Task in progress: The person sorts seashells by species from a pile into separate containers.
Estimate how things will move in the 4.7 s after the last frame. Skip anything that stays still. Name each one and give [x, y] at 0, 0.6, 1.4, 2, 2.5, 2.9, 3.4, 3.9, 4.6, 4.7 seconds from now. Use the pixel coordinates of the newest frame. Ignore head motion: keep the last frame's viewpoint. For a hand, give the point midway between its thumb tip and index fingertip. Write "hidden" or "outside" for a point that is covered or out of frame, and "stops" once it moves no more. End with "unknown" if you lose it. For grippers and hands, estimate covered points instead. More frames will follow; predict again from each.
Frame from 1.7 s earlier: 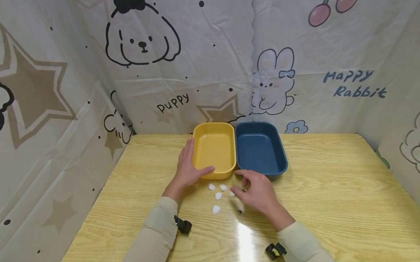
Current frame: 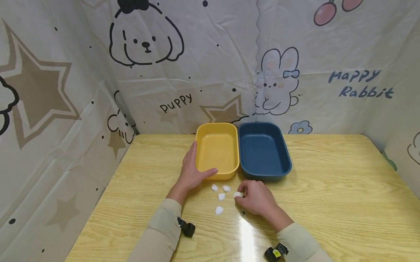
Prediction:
white seashell: [237, 194] [236, 192] [232, 173] [228, 155] [226, 146] [226, 142] [226, 142] [227, 142] [226, 157] [226, 157]
right hand: [237, 193] [234, 192] [231, 174] [228, 155] [227, 146] [226, 142] stops

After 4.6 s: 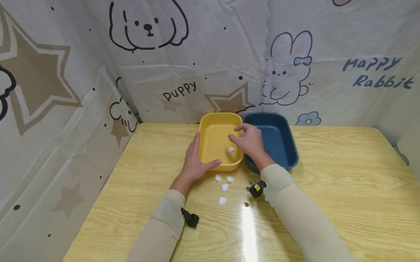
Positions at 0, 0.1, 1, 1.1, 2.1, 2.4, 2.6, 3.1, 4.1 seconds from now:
right hand: [231, 133] [231, 133] [231, 146] [230, 148] [227, 170] [228, 175] [229, 177] stops

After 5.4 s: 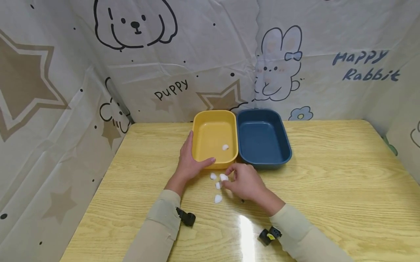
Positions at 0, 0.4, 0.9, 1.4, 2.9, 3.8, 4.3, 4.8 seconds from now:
white seashell: [224, 177] [223, 173] [222, 164] [223, 152] [225, 128] [224, 127] hidden hidden
right hand: [223, 178] [223, 174] [223, 166] [223, 154] [225, 130] stops

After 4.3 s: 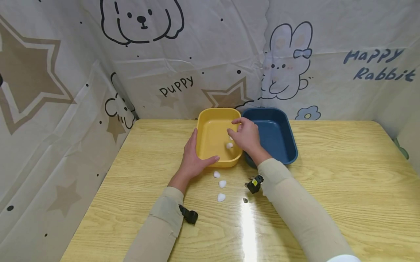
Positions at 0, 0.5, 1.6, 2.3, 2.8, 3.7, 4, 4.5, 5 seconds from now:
right hand: [229, 126] [230, 128] [225, 146] [222, 165] [222, 173] [222, 183] stops

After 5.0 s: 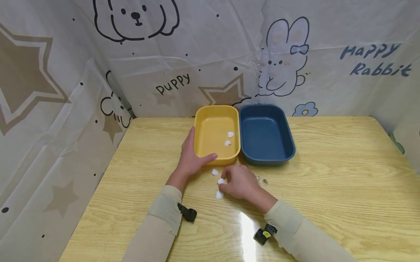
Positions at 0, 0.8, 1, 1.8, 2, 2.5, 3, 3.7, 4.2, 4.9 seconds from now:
white seashell: [221, 181] [222, 173] [222, 171] [221, 150] [221, 144] [223, 131] [223, 122] [221, 120] [222, 127] [223, 138]
right hand: [221, 181] [221, 174] [221, 171] [221, 151] [221, 145] [223, 132] [222, 123] stops

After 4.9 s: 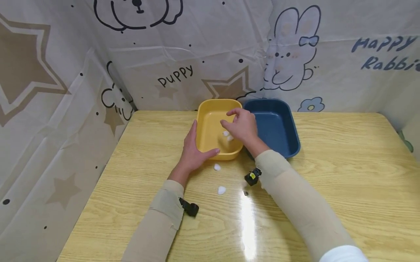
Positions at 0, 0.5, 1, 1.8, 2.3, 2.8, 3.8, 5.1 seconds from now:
right hand: [224, 118] [225, 124] [223, 136] [221, 158] [220, 167] [219, 168] [214, 172] [216, 172]

